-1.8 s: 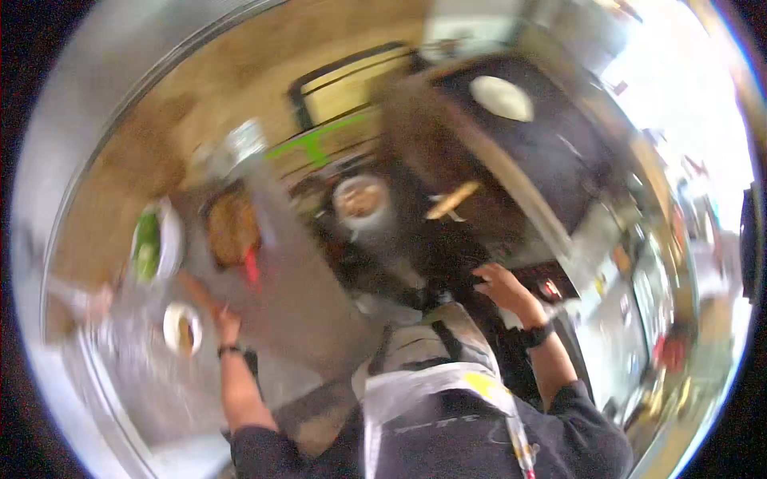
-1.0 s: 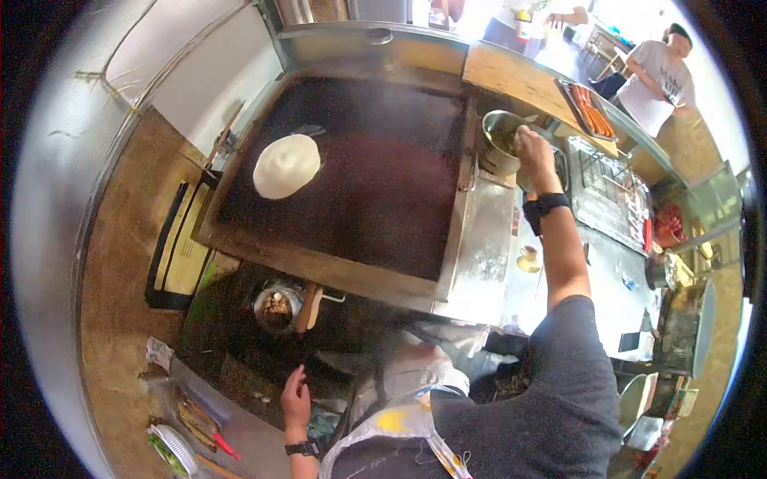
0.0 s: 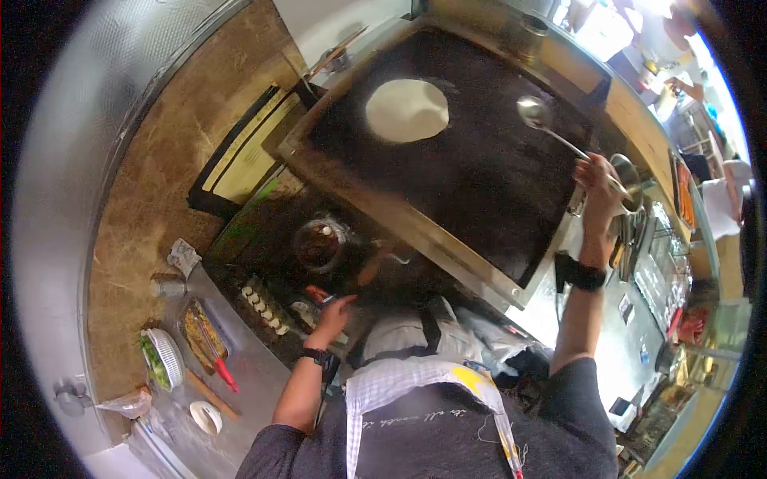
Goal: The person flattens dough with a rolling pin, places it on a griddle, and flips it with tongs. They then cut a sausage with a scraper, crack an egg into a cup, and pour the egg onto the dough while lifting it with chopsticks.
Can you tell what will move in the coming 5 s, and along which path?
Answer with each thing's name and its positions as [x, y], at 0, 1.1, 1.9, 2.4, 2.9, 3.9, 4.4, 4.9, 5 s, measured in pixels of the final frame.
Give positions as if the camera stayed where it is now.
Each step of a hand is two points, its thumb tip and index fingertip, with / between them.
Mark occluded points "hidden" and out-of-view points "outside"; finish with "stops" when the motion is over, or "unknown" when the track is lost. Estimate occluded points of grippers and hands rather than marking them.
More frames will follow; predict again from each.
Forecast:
round flat dough: [407, 110] [407, 110] [407, 110] [407, 110] [407, 110] [407, 110] [397, 114] [402, 126] [403, 126]
metal oil ladle: [566, 143] [426, 98] [629, 215] [626, 209] stops
long metal tongs: [662, 252] [662, 252] [662, 252] [636, 237] [630, 241] [354, 189] [362, 166] [451, 197] [457, 174]
left hand: [348, 312]/[354, 300] [314, 293]/[320, 283] [345, 326]/[349, 318] [336, 347]/[336, 339] [344, 338]/[344, 329] [317, 319]/[322, 308] [317, 320]/[322, 310] [333, 300]/[340, 290] [334, 301]/[342, 289]
right hand: [601, 160]/[589, 155] [421, 150]/[423, 136] [624, 240]/[628, 220] [625, 257]/[633, 253] [614, 258]/[619, 262] [367, 204]/[365, 213] [363, 176]/[362, 183] [457, 223]/[452, 233] [462, 193]/[459, 202]

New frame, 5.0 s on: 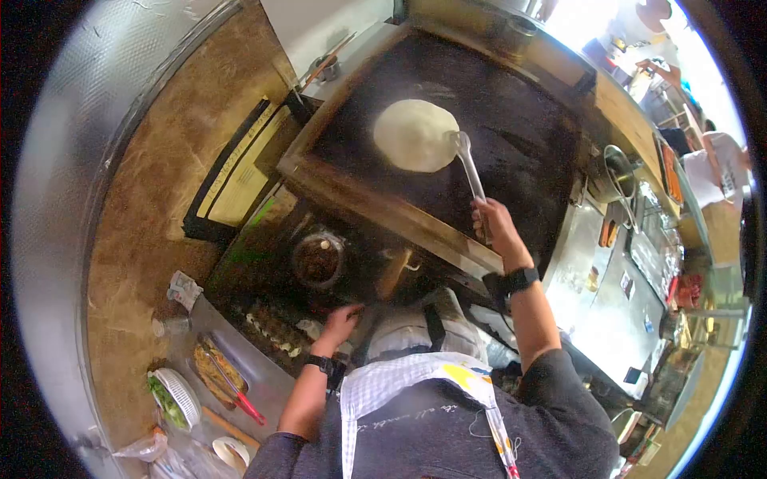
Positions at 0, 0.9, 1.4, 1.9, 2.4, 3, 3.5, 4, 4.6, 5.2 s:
round flat dough: [416, 135] [409, 114] stops
metal oil ladle: [621, 193] [621, 193] [621, 193] [625, 198] [636, 196] [633, 189] [466, 97] [449, 101] [632, 187] [619, 191]
long metal tongs: [473, 180] [447, 189] [542, 230] [555, 237] [555, 237] [555, 237] [555, 237] [555, 237] [555, 237] [548, 231]
left hand: [356, 317]/[361, 304] [354, 335]/[353, 326] [356, 328]/[360, 321] [353, 325]/[361, 314] [364, 339]/[366, 330] [360, 334]/[359, 330] [353, 349]/[354, 343] [352, 360]/[353, 353] [341, 346]/[341, 336] [354, 338]/[354, 333]
right hand: [478, 197]/[475, 206] [463, 211]/[459, 218] [557, 265]/[570, 241] [622, 203]/[636, 200] [649, 198]/[644, 199] [652, 204]/[645, 198] [494, 104]/[485, 102] [463, 129]/[461, 125] [638, 198]/[632, 192] [565, 263]/[575, 242]

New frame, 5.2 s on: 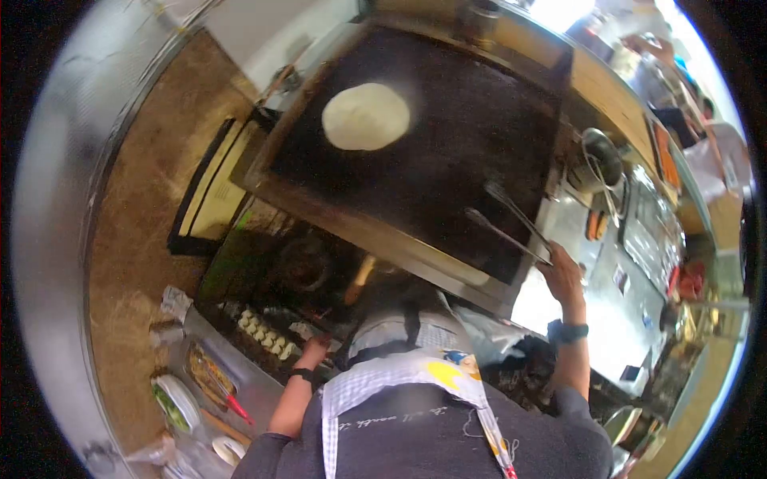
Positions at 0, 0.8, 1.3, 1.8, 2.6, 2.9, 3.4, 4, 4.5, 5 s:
round flat dough: [366, 116] [363, 116] [363, 98] [355, 115] stops
long metal tongs: [515, 231] [398, 121] [366, 111] [373, 125] [363, 115] [358, 101] [492, 235] [581, 263] [595, 234] [595, 228]
left hand: [330, 343]/[331, 337] [335, 366]/[336, 358] [333, 367]/[335, 358] [332, 365]/[334, 358] [321, 368]/[325, 360] [321, 357]/[323, 350] [324, 355]/[329, 349] [404, 376]/[404, 371] [465, 372]/[464, 367] [600, 347]/[600, 340]
right hand: [537, 265]/[548, 242] [405, 135]/[404, 144] [386, 143]/[398, 128] [377, 157]/[384, 162] [355, 138]/[365, 148] [349, 130]/[366, 142] [492, 277]/[513, 260] [583, 303]/[597, 290] [608, 277]/[612, 269] [659, 316]/[661, 310]

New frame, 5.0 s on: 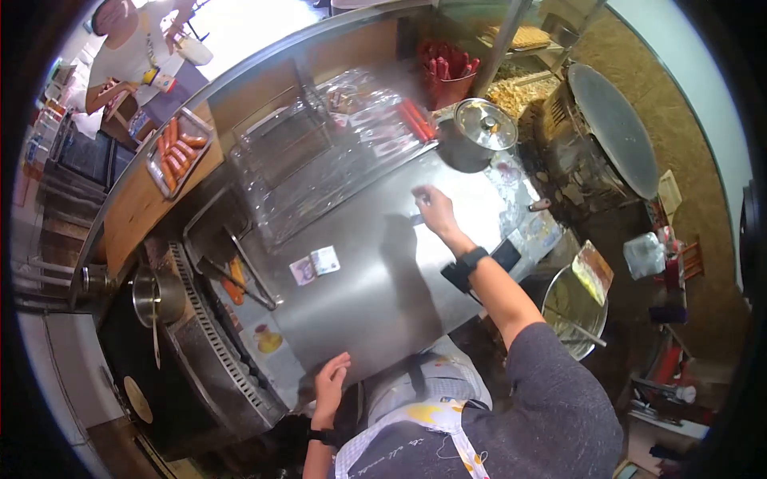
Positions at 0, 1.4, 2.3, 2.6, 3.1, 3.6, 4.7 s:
pinkish-red wrapped sausage: [411, 123] [208, 185] [326, 259] [373, 292] [374, 319] [396, 311] [396, 304]
triangular metal scraper: [518, 213] [518, 213] [505, 215] [468, 177] [419, 294] [419, 352] [422, 369]
left hand: [346, 370]/[347, 357] [259, 176]/[259, 163] [365, 250]/[368, 241] [391, 294]/[398, 289] [382, 341]/[390, 334] [393, 361]/[405, 357] [398, 354]/[405, 353]
right hand: [419, 201]/[414, 191] [412, 161]/[407, 160] [542, 204]/[540, 195] [472, 208]/[472, 209] [440, 318]/[435, 321] [434, 375]/[432, 378] [439, 389]/[440, 386]

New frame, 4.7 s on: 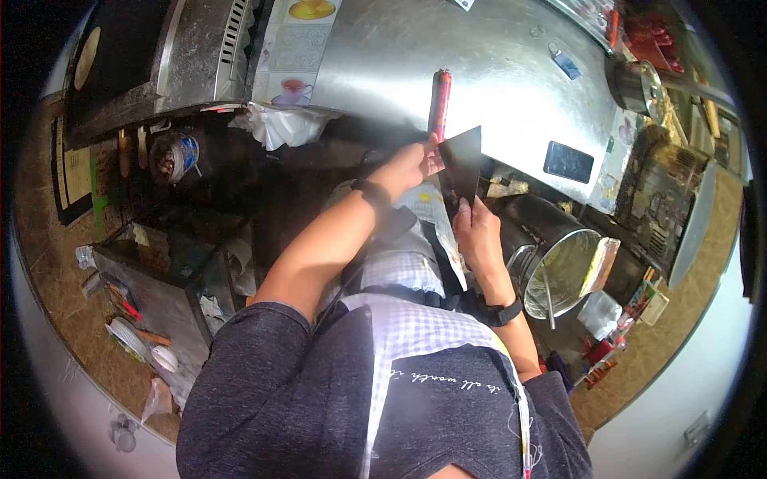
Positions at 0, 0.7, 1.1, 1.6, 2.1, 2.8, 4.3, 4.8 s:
pinkish-red wrapped sausage: [441, 108] [444, 109] [442, 108] [442, 106] [445, 120] [514, 89] [566, 131] [625, 135]
triangular metal scraper: [463, 165] [457, 156] [460, 150] [465, 104] [479, 108] [597, 141] [636, 115] [643, 32]
left hand: [437, 134]/[443, 140] [437, 135]/[442, 143] [438, 135]/[445, 141] [440, 141]/[446, 142] [443, 135]/[452, 138] [537, 97]/[540, 85] [604, 113]/[595, 108] [537, 66]/[529, 67]
right hand: [464, 203]/[461, 202] [456, 193]/[453, 193] [456, 191]/[454, 187] [464, 139]/[463, 148] [472, 143]/[467, 154] [561, 175]/[540, 169] [601, 121]/[597, 124] [624, 48]/[626, 40]

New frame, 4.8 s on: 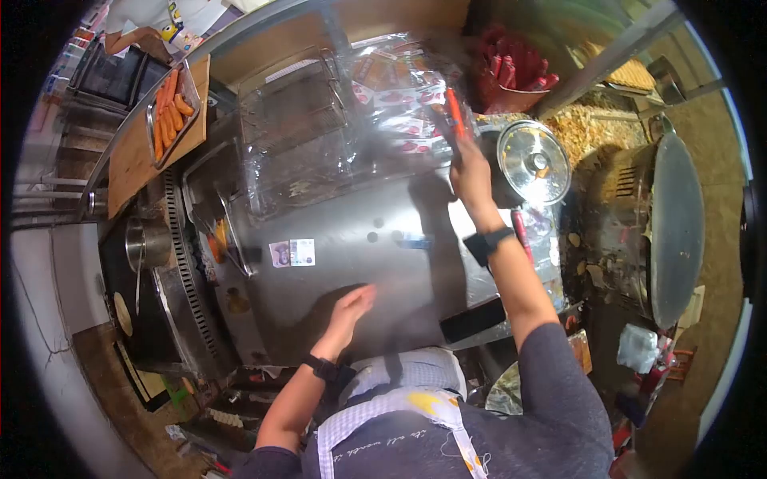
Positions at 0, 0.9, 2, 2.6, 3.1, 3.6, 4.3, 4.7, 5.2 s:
orange-red wrapped sausage: [455, 116] [330, 313] [344, 325] [348, 322] [350, 319] [353, 316] [349, 323] [338, 354] [306, 375]
triangular metal scraper: [453, 129] [376, 291] [350, 385] [348, 386] [345, 382] [349, 377] [329, 345] [329, 362] [337, 403]
left hand: [368, 297]/[374, 288] [332, 343]/[343, 336] [339, 359]/[346, 361] [341, 357]/[351, 356] [345, 354]/[352, 355] [349, 350]/[355, 355] [340, 357]/[353, 354] [323, 377]/[332, 370] [294, 404]/[290, 396]
right hand: [462, 159]/[458, 144] [369, 324]/[372, 317] [357, 406]/[363, 400] [356, 407]/[362, 401] [354, 403]/[359, 396] [353, 396]/[358, 391] [337, 366]/[346, 364] [338, 383]/[341, 381] [330, 417]/[349, 428]

